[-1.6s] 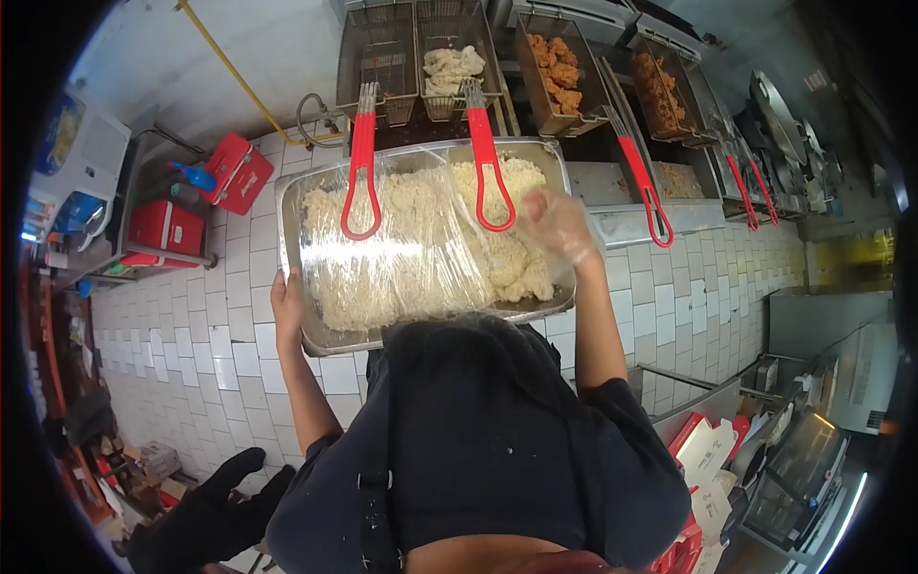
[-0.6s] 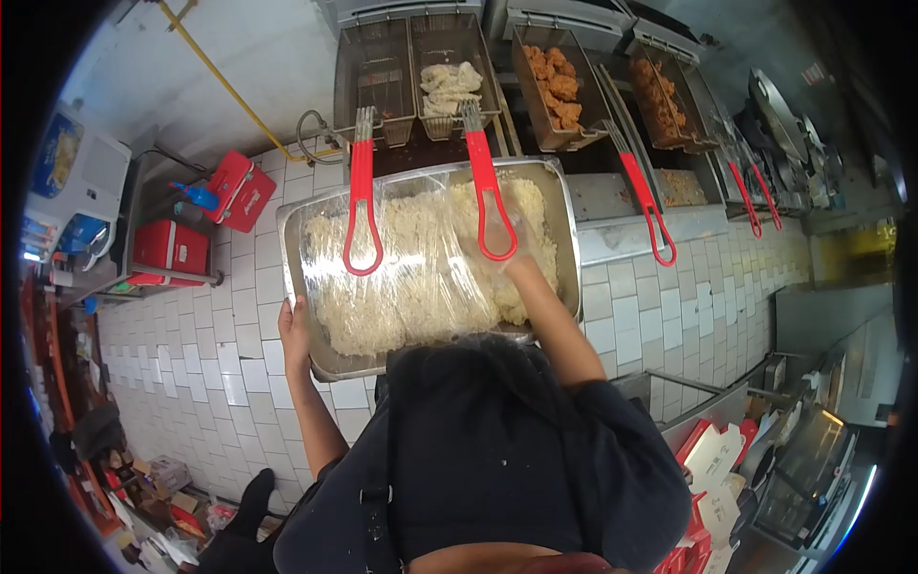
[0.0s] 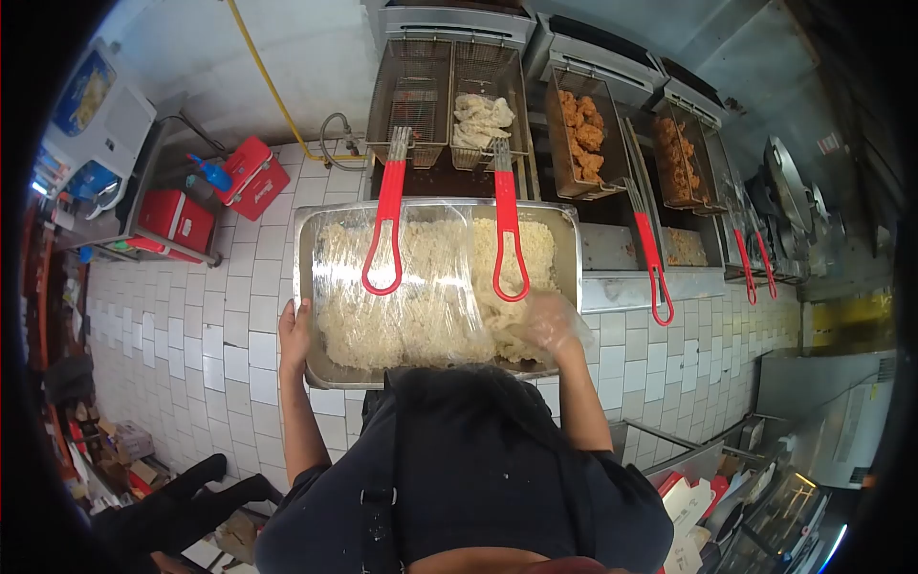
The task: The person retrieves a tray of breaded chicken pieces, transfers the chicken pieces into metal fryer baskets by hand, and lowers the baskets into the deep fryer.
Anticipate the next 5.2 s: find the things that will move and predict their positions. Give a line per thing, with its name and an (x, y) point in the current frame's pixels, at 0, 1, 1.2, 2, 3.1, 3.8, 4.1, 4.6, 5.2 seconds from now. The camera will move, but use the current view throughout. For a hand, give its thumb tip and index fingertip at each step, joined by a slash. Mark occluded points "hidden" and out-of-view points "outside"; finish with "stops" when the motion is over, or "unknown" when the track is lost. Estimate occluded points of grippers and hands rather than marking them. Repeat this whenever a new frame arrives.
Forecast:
steel tray of breaded chicken with plastic wrap: (438, 293) (436, 291) (438, 290) (418, 270) (437, 292) stops
handful of raw breaded chicken: (519, 333) (537, 326) (564, 298) (477, 97) (488, 99) (488, 99) hidden hidden hidden
right hand: (511, 325)/(519, 295) (535, 329)/(539, 302) (567, 304)/(570, 287) (484, 97)/(480, 90) (426, 231)/(408, 217) (528, 279)/(540, 255) (583, 364)/(593, 358) (508, 422)/(506, 398) (528, 426)/(527, 411)

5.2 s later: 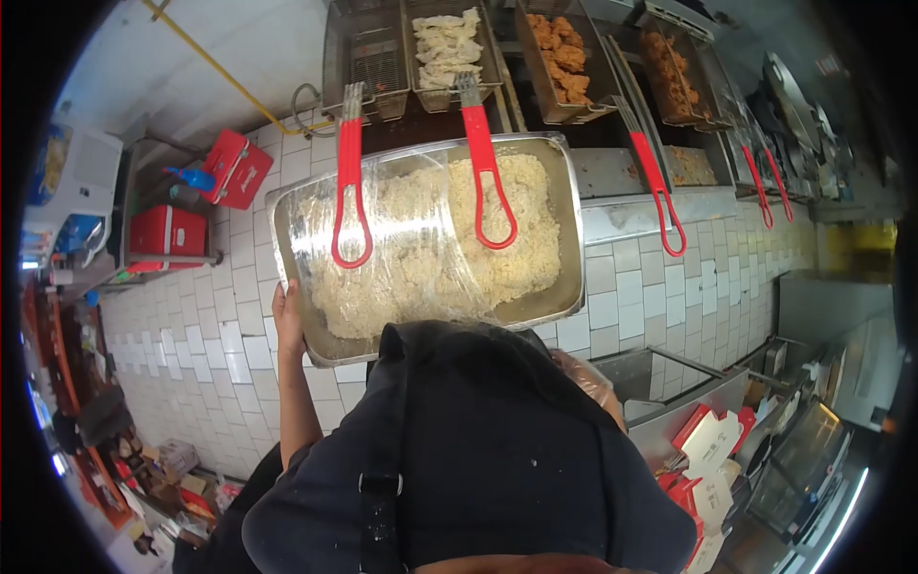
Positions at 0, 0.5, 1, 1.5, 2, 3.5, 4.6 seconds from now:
right hand: (542, 375)/(540, 358) (462, 199)/(459, 188) (457, 214)/(458, 184) (443, 258)/(438, 220) (438, 275)/(438, 276) (536, 279)/(539, 270) (530, 268)/(507, 248)

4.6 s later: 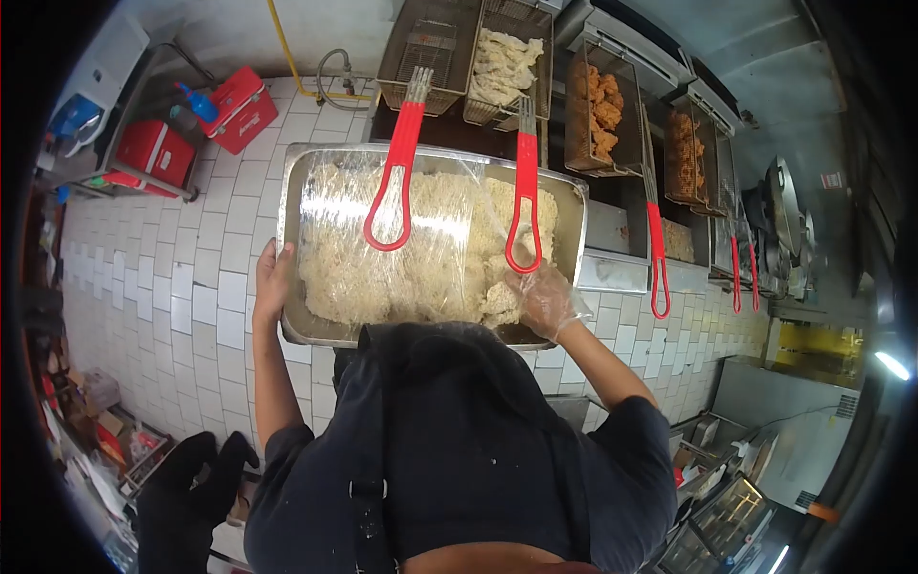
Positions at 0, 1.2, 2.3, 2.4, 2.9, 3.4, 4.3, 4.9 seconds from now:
steel tray of breaded chicken with plastic wrap: (430, 247) (426, 249) (420, 240) (418, 237) (388, 236) (406, 239) (428, 249) (428, 251)
handful of raw breaded chicken: (506, 298) (508, 300) (638, 229) (626, 141) (405, 73) (406, 68) (424, 77) (424, 77)
right hand: (527, 297)/(509, 272) (528, 289)/(516, 268) (647, 257)/(654, 158) (630, 168)/(644, 68) (416, 82)/(412, 57) (441, 74)/(421, 56) (565, 285)/(567, 277) (361, 307)/(361, 237)

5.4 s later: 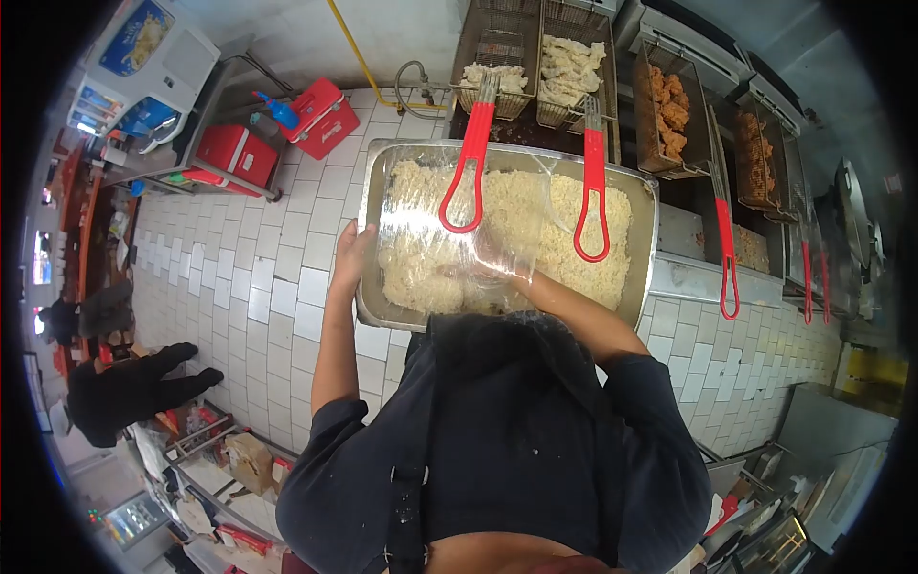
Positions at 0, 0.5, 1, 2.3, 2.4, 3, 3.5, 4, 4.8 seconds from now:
handful of raw breaded chicken: hidden hidden hidden (689, 306) (666, 298) (557, 287) (667, 311) (602, 286) (653, 294)
right hand: (442, 276)/(455, 216) (595, 282)/(610, 253) (560, 237)/(580, 208) (679, 309)/(714, 290) (651, 294)/(677, 279) (552, 293)/(596, 273) (671, 308)/(701, 282) (591, 295)/(628, 277) (643, 305)/(674, 277)

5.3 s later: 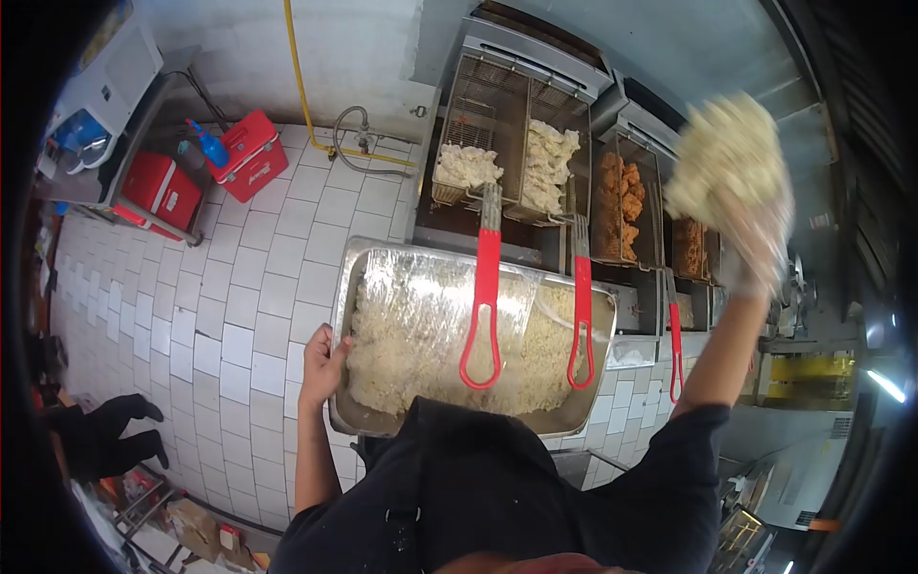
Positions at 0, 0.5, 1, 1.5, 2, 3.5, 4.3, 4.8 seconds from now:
steel tray of breaded chicken with plastic wrap: (470, 342) (443, 332) (470, 340) (466, 346) (471, 344) (487, 343) (544, 414) (627, 427)
handful of raw breaded chicken: (724, 158) (474, 126) (476, 127) (476, 127) (476, 127) hidden hidden hidden
left hand: (347, 338)/(339, 349) (346, 340)/(337, 349) (349, 337)/(348, 341) (352, 336)/(352, 338) (349, 336)/(344, 345) (350, 330)/(352, 317) (454, 424)/(461, 411) (613, 394)/(621, 384)
right hand: (702, 180)/(739, 149) (470, 148)/(467, 130) (591, 188)/(593, 168) (520, 389)/(541, 361) (531, 385)/(542, 377) (604, 379)/(613, 381) (624, 455)/(623, 452) (661, 482)/(655, 483)

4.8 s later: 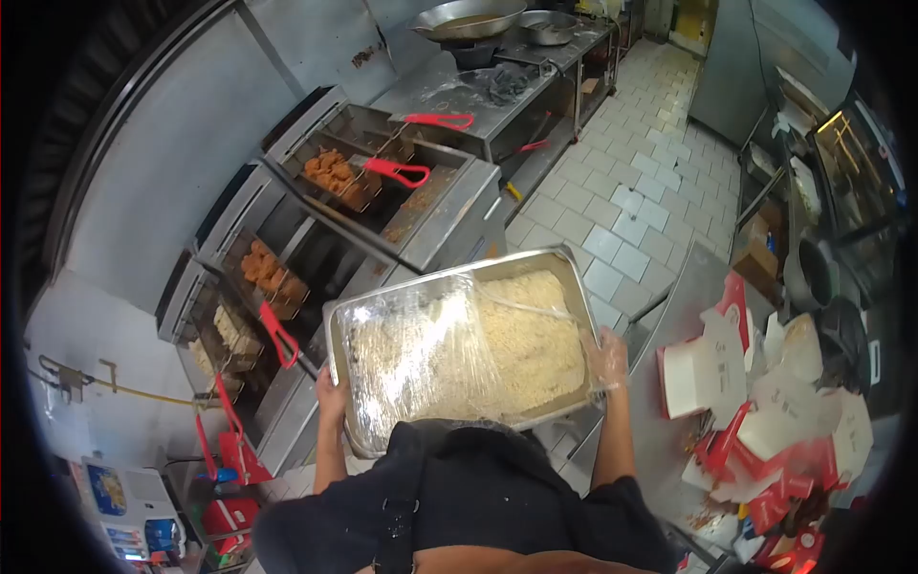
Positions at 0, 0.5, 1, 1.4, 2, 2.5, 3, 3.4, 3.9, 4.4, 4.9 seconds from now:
steel tray of breaded chicken with plastic wrap: (462, 352) (524, 220) (556, 137) (523, 97) (490, 82) (469, 89) (459, 88) stops
wire fryer basket with red handle: (234, 327) (234, 327) (234, 327) (234, 327) (234, 327) (234, 327) (234, 327) (234, 327) (225, 325) (224, 320) (269, 336)
left hand: (343, 382)/(341, 368) (440, 217)/(444, 204) (478, 151)/(477, 143) (451, 109)/(447, 110) (475, 65)/(463, 64) (522, 171)/(509, 181) (399, 397)/(396, 404) (241, 479)/(252, 455) (226, 391)/(225, 384) (225, 408)/(212, 395) (272, 398)/(261, 386)
right hand: (586, 335)/(597, 337) (654, 276)/(666, 286) (649, 143)/(659, 156) (593, 77)/(603, 84) (542, 76)/(539, 79) (531, 89)/(526, 93) (518, 125)/(523, 137) (402, 257)/(417, 252) (213, 391)/(228, 390) (202, 396)/(209, 396) (262, 387)/(273, 389)

